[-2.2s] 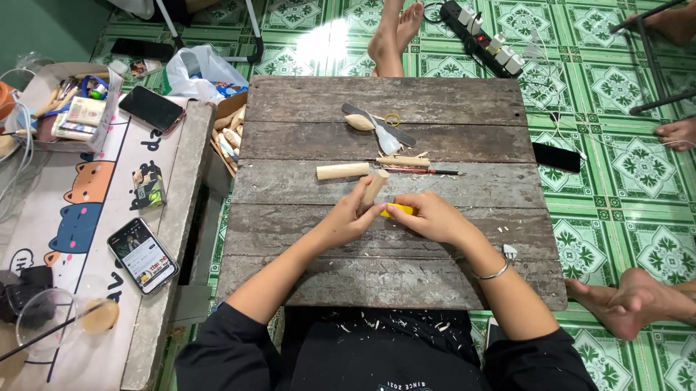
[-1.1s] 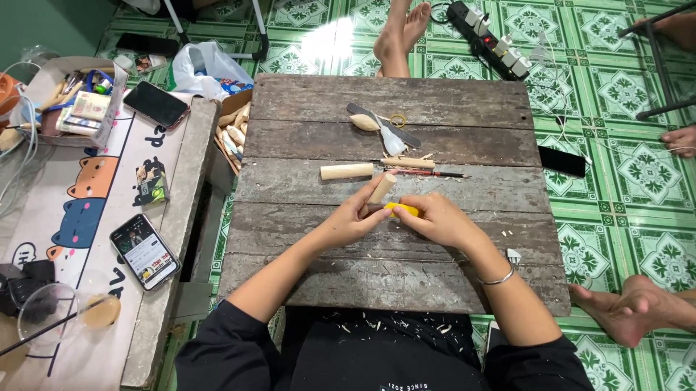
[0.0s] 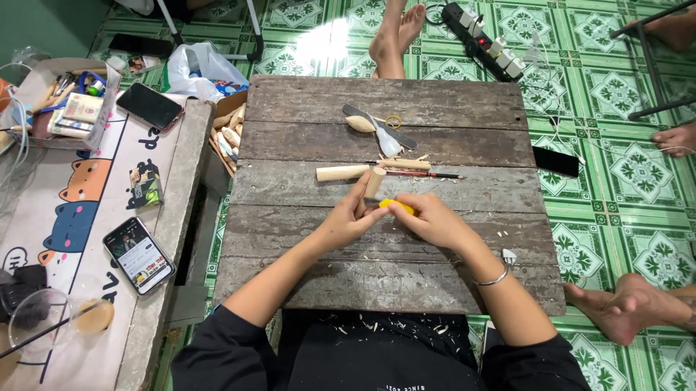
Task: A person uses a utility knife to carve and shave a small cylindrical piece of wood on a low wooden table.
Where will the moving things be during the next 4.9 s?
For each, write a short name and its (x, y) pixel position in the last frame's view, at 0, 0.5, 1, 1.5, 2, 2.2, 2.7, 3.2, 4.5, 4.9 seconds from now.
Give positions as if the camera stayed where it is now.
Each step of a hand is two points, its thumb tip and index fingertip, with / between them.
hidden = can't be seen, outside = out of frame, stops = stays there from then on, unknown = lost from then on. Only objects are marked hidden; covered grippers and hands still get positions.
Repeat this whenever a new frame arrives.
yellow utility knife: (398, 206) (397, 207) (397, 207) (394, 205) (394, 204) (395, 203) (393, 202) (392, 195) stops
left hand: (379, 212)/(373, 174) (377, 215)/(375, 177) (383, 200)/(375, 163) (383, 204)/(371, 151) (385, 209)/(371, 153) (384, 206)/(373, 153) (382, 202)/(371, 153) (384, 198)/(371, 155) (388, 196)/(364, 204) (388, 191)/(364, 202)
right hand: (394, 208)/(400, 220) (396, 206)/(399, 219) (391, 218)/(388, 212) (391, 214)/(383, 192) (390, 213)/(384, 194) (389, 214)/(383, 192) (390, 212)/(387, 191) (389, 207)/(387, 186) stops

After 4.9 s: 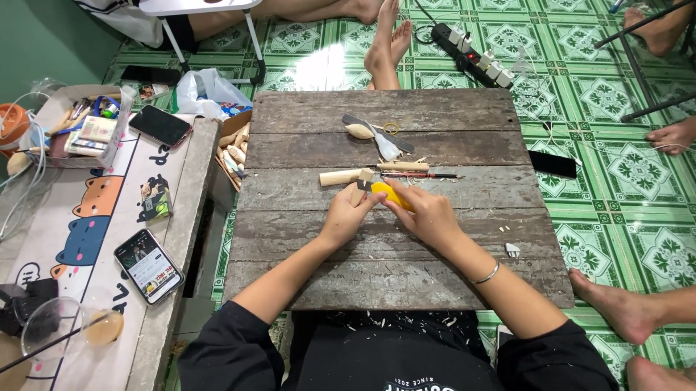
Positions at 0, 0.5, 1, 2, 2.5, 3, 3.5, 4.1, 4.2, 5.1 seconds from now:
yellow utility knife: (388, 194) (392, 195) (388, 194) (390, 196) (389, 195) (388, 193) (390, 196) (390, 197) (389, 196) (412, 195)
partly carved wooden dowel: (361, 187) (362, 186) (361, 188) (361, 189) (361, 189) (361, 191) (360, 194) (360, 194) (359, 194) (378, 205)
left hand: (388, 193)/(365, 205) (386, 192)/(374, 189) (388, 194)/(371, 203) (388, 194)/(372, 198) (389, 191)/(370, 201) (388, 184)/(371, 201) (384, 195)/(360, 206) (384, 195)/(365, 209) (384, 194)/(364, 208) (391, 210)/(396, 200)
right hand: (390, 206)/(386, 182) (392, 205)/(389, 186) (390, 206)/(388, 185) (387, 209)/(386, 188) (387, 206)/(384, 184) (385, 205)/(384, 182) (388, 207)/(387, 185) (388, 208)/(386, 188) (387, 207)/(385, 187) (394, 199)/(397, 193)

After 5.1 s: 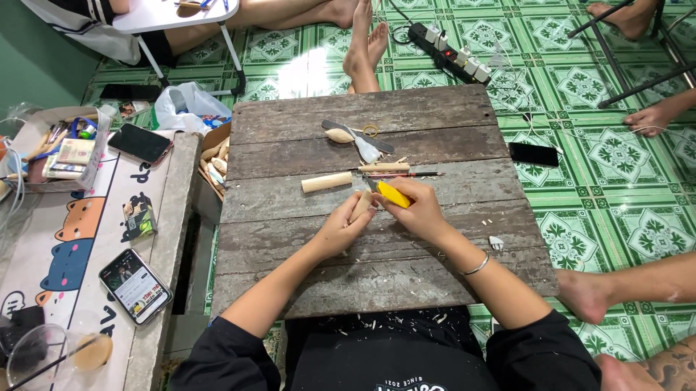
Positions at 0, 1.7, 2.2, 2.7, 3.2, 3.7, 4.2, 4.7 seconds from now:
yellow utility knife: (393, 194) hidden (380, 188) (374, 202) (372, 199) stops
partly carved wooden dowel: (360, 207) (345, 200) (350, 194) (349, 193) (345, 190) (340, 194) (345, 192) (337, 189)
left hand: (373, 211)/(377, 201) (349, 192)/(359, 195) (362, 204)/(359, 199) (371, 207)/(366, 192) (371, 197)/(352, 205) (366, 192)/(346, 210) (370, 198)/(352, 208) (368, 193)/(350, 197)

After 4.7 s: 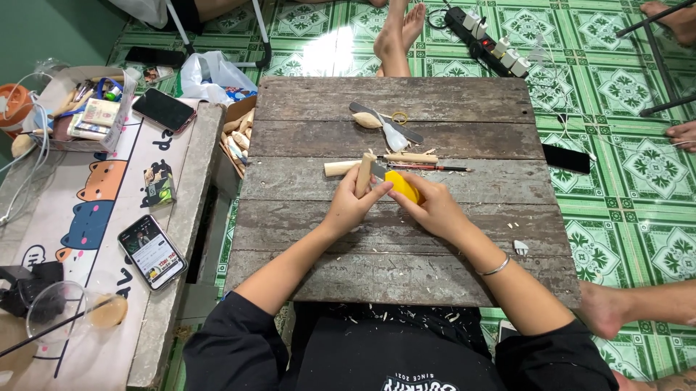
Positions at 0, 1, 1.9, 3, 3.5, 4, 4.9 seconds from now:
left hand: (395, 183)/(376, 185) (394, 185)/(382, 189) (386, 179)/(372, 189) (393, 198)/(382, 185) (394, 186)/(384, 176) (392, 188)/(384, 169) (395, 185)/(385, 169)

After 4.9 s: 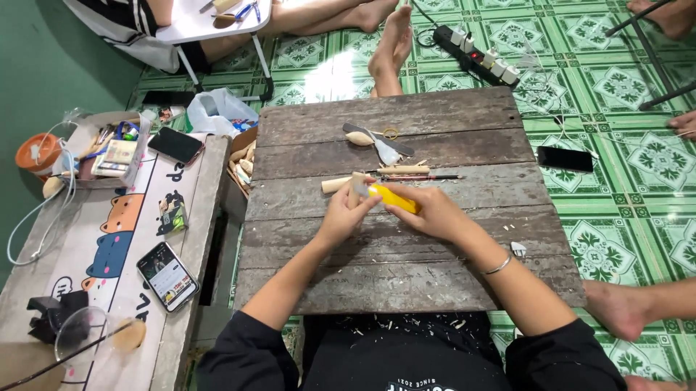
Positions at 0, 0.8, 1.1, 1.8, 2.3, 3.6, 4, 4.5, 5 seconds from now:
yellow utility knife: (390, 198) (392, 196) (395, 199) (407, 185) (410, 182) (391, 192) (406, 173) (389, 196) (400, 177)
partly carved wooden dowel: (356, 191) (355, 196) (358, 198) (368, 203) (376, 204) (364, 173) stops
left hand: (386, 196)/(376, 183) (380, 192)/(363, 208) (389, 202)/(370, 212) (393, 216)/(374, 218) (380, 198)/(387, 204) (360, 188)/(359, 167) stops
right hand: (390, 211)/(382, 189) (393, 210)/(386, 186) (395, 212)/(388, 188) (393, 203)/(395, 179) (397, 196)/(401, 192) (387, 204)/(376, 176) (403, 186)/(396, 157) (385, 204)/(375, 179) (398, 184)/(397, 163)

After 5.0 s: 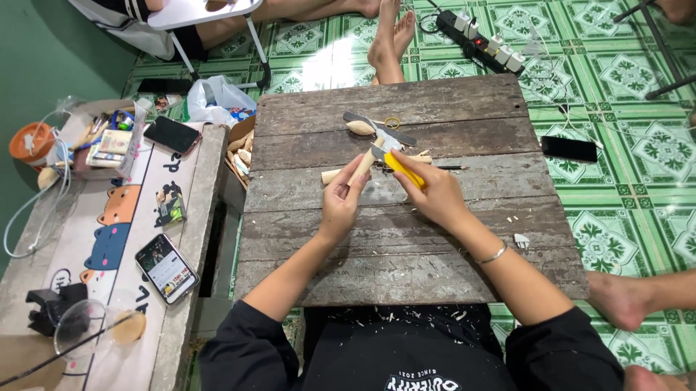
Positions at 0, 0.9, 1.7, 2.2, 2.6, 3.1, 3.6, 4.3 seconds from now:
yellow utility knife: (402, 168) (450, 143) (446, 145) (432, 157) (406, 174) (399, 188) stops
partly carved wooden dowel: (364, 164) (404, 175) (402, 177) (393, 192) (374, 188) stops
right hand: (400, 176)/(398, 155) (435, 149)/(427, 153) (431, 151)/(424, 156) (415, 166)/(413, 170) (405, 185)/(408, 169) (400, 197)/(398, 178) stops

